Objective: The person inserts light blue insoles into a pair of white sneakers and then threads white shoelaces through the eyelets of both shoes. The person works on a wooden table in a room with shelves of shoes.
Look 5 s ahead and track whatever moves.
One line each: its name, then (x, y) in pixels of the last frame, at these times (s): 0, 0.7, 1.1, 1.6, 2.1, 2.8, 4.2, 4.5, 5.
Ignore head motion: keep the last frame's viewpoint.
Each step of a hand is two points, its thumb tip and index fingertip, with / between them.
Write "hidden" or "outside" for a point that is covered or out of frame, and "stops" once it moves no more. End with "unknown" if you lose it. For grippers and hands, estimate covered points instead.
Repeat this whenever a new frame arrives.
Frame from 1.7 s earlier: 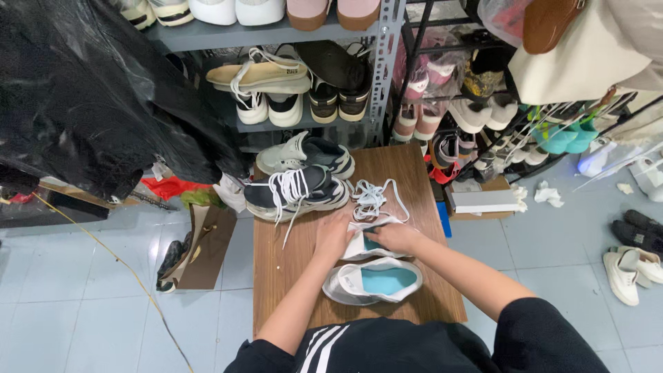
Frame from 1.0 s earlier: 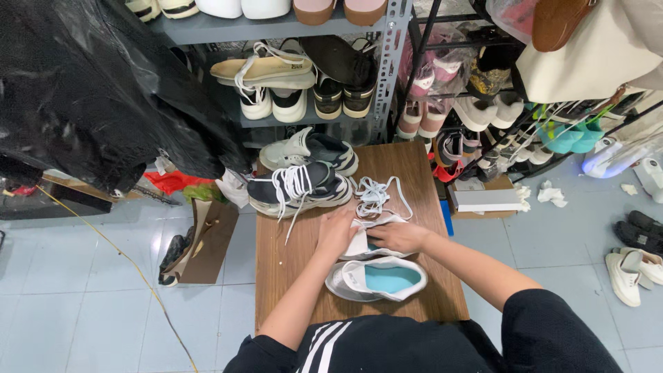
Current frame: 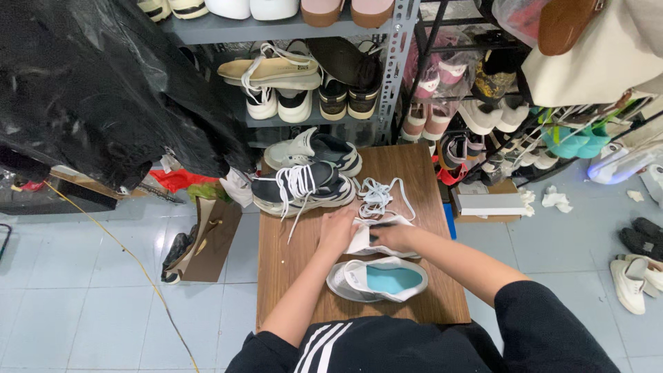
white sneaker: (366, 237) (364, 239) (381, 237) (373, 231) (377, 233) (379, 230) (377, 233) (377, 233) (383, 239)
left hand: (358, 227)/(354, 219) (355, 228)/(349, 219) (396, 244)/(395, 241) (415, 247)/(420, 241) (365, 247)/(372, 228) (374, 237)/(376, 221) (385, 277)/(385, 259) (367, 255)/(371, 242) (353, 249)/(359, 230)
right hand: (384, 247)/(366, 249) (377, 247)/(378, 242) (418, 226)/(418, 219) (415, 232)/(413, 223) (399, 255)/(398, 241) (394, 238)/(390, 234) (398, 294)/(404, 276) (401, 272)/(404, 260) (405, 261)/(400, 251)

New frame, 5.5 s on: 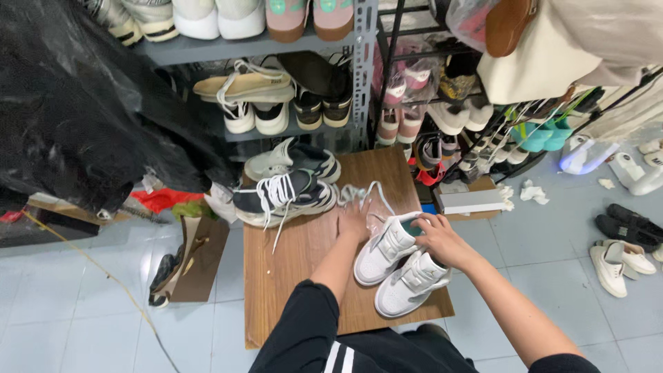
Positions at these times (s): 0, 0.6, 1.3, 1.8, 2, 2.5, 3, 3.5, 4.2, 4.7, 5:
white sneaker: (386, 249) (364, 244) stops
white sneaker: (412, 284) (407, 253) (404, 241) (405, 220) stops
white shoelace: (358, 197) (306, 265) (335, 263) (346, 256) (358, 254) (340, 235) (333, 255) (401, 224) (392, 232) (361, 220) (316, 218)
white shoelace: (353, 197) (303, 267) (336, 265) (348, 258) (360, 256) (428, 231) (477, 227) (456, 210) (397, 230) (423, 225) (450, 230)
left hand: (371, 232)/(369, 194) (308, 268)/(295, 270) (339, 267)/(330, 246) (344, 259)/(348, 243) (347, 253)/(350, 239) (242, 235)/(251, 238) (243, 227)/(230, 221) (352, 238)/(358, 238) (376, 243)/(372, 218) (321, 215)/(320, 214) (231, 206)/(232, 211)
right hand: (429, 248)/(417, 242) (390, 214)/(386, 216) (387, 279)/(417, 239) (386, 258)/(398, 229) (374, 266)/(369, 251) (466, 228)/(454, 223) (514, 217)/(507, 208) (475, 213)/(479, 200) (409, 231)/(405, 219) (444, 223)/(444, 211) (489, 216)/(484, 206)

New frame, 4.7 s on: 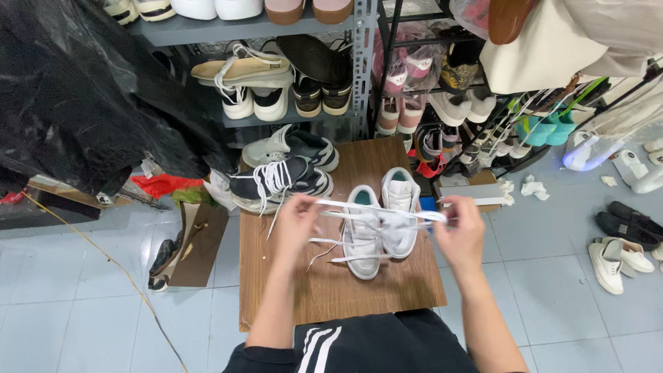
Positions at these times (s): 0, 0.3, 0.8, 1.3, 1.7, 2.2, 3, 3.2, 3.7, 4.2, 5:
white shoelace: (357, 209) (312, 206) (242, 236) (344, 216) (218, 234) (190, 184) (199, 135) (197, 136) (221, 153) (236, 157) (293, 186)
white shoelace: (420, 216) (447, 222) (467, 225) (436, 203) (510, 218) (454, 218) (314, 213) (322, 227) (326, 243) (278, 233) (278, 233)
left hand: (318, 204)/(317, 202) (229, 192)/(229, 197) (131, 201)/(156, 209) (334, 230)/(336, 221) (165, 230)/(175, 234) (124, 166)/(148, 175) (127, 94)/(165, 113) (124, 95)/(156, 118) (178, 123)/(198, 139) (181, 127)/(207, 145) (237, 135)/(257, 154)
right hand: (440, 214)/(441, 202) (487, 209)/(482, 199) (479, 201)/(482, 194) (445, 177)/(458, 174) (573, 181)/(580, 185) (509, 143)/(501, 170) (361, 129)/(353, 141) (315, 204)/(321, 179) (318, 251)/(322, 243) (291, 208)/(299, 206) (374, 215)/(367, 213)

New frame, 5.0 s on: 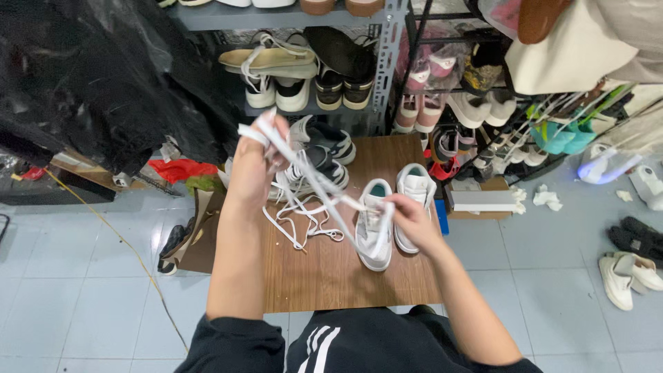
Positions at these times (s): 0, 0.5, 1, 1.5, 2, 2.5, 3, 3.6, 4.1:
white shoelace: (311, 174) (338, 236) (335, 237) (354, 256) (356, 250) (388, 251) (388, 249) (383, 245) (363, 245)
left hand: (263, 119)/(281, 139) (319, 215)/(321, 210) (375, 240)/(375, 246) (338, 257)/(338, 260) (381, 227)/(382, 214) (380, 247)/(382, 238) (382, 247)/(384, 234) (383, 244)/(381, 234) (359, 220)/(360, 216)
right hand: (387, 210)/(380, 208) (420, 241)/(417, 243) (424, 238)/(426, 232) (416, 253)/(416, 245) (399, 238)/(399, 233) (393, 240)/(398, 231) (392, 238)/(394, 231) (397, 245)/(386, 222) (388, 253)/(387, 234)

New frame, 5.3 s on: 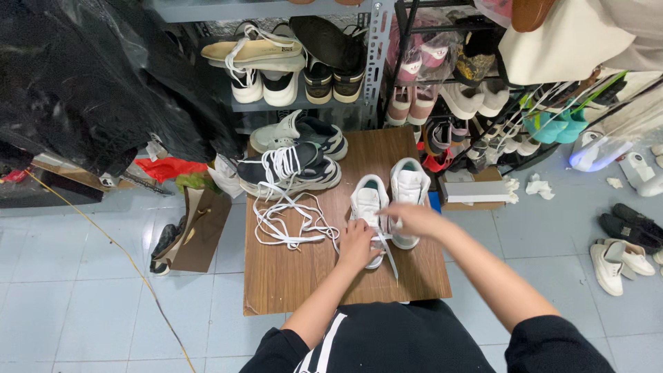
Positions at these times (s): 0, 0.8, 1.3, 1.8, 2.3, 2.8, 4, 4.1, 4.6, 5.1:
white shoelace: (381, 236) (423, 155) (341, 221) (343, 213) (387, 204) (407, 201) (355, 239) stops
left hand: (379, 255)/(373, 238) (380, 256)/(375, 245) (338, 220)/(324, 229) (299, 216)/(287, 213) (310, 209)/(306, 206) (310, 207)/(314, 196) (357, 229)/(350, 227) (357, 230)/(349, 230) (358, 229)/(356, 231) (362, 227)/(356, 227)
right hand: (391, 234)/(379, 216) (467, 86)/(466, 85) (380, 247)/(370, 230) (409, 227)/(413, 228) (477, 205)/(473, 214) (543, 221)/(524, 221) (370, 250)/(368, 245) (373, 242)/(369, 237) (366, 239)/(366, 229) (367, 236)/(368, 228)

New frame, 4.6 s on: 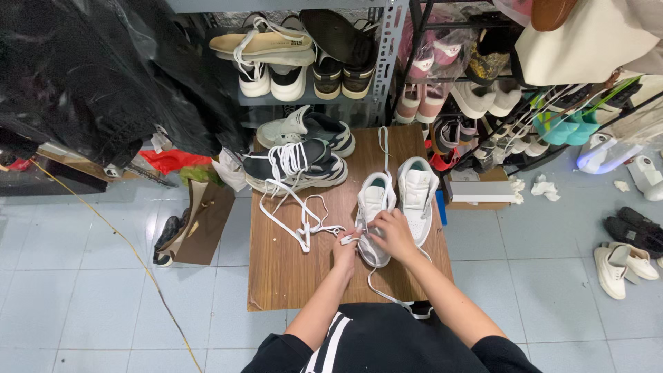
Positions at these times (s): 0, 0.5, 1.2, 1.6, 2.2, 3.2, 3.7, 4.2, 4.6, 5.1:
white shoelace: (358, 238) (361, 236) (408, 199) (375, 221) (366, 216) (387, 177) (392, 202) (393, 213) (393, 214) (373, 173)
left hand: (362, 227)/(360, 228) (366, 225)/(360, 224) (365, 229)/(353, 219) (312, 235)/(303, 216) (343, 165)/(353, 178) (361, 161)/(365, 152) (395, 179)/(403, 176) (403, 192)/(409, 194) (407, 196)/(412, 194) (369, 114)/(376, 120)
right hand: (370, 237)/(370, 227) (372, 234)/(373, 226) (503, 131)/(512, 135) (464, 135)/(470, 134) (383, 149)/(386, 138) (414, 166)/(412, 165) (417, 181)/(416, 175) (415, 184)/(408, 175) (418, 181)/(416, 177) (380, 258)/(384, 271)

